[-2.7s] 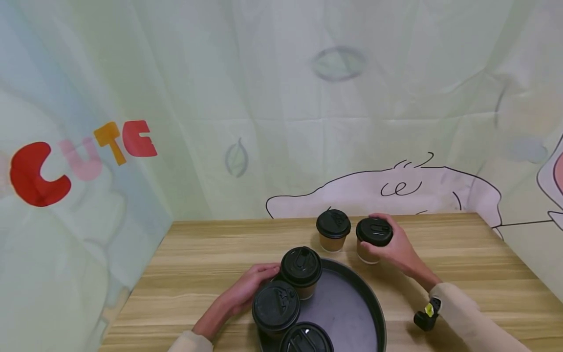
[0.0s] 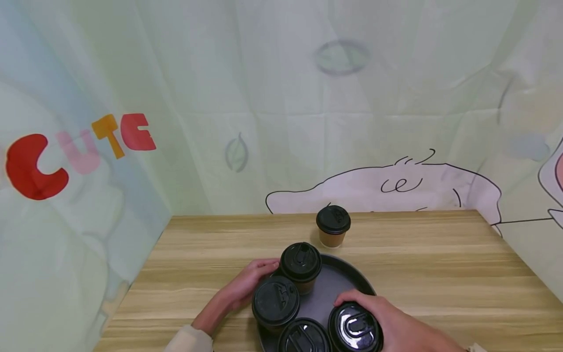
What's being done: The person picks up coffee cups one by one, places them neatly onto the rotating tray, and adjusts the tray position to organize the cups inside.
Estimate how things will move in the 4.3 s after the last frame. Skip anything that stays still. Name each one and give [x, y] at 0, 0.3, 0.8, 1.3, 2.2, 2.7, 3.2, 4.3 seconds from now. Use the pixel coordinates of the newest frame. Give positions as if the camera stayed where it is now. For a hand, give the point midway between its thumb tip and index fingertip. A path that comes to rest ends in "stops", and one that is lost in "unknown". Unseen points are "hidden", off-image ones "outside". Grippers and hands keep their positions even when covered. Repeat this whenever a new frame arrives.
paper coffee cup with glossy black lid: [355, 329] [355, 329] [354, 327] [353, 328] [344, 334] [342, 335] [332, 338] [322, 338]
brown coffee cup with black lid: [301, 268] [301, 268] [301, 268] [302, 268] [314, 265] [315, 265] [325, 265] [334, 269]
paper coffee cup with matte black lid: [276, 305] [276, 305] [276, 305] [276, 303] [279, 290] [280, 287] [285, 278] [292, 273]
paper coffee cup with glossy black lid: [304, 339] [304, 339] [304, 339] [303, 339] [290, 333] [288, 333] [281, 326] [278, 318]
right hand: [332, 324] [333, 325] [341, 271] [322, 255] [333, 261] [327, 257] [338, 264] [346, 222]

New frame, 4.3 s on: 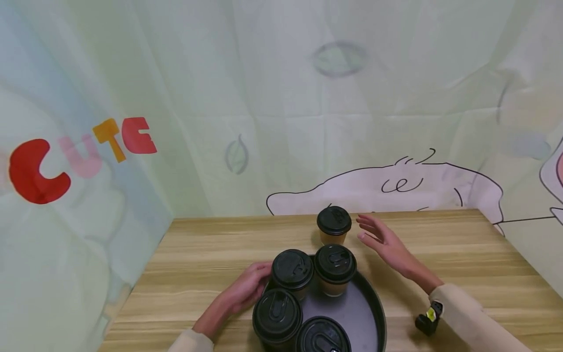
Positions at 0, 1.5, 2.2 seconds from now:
right hand: [347, 223] [316, 218] unknown

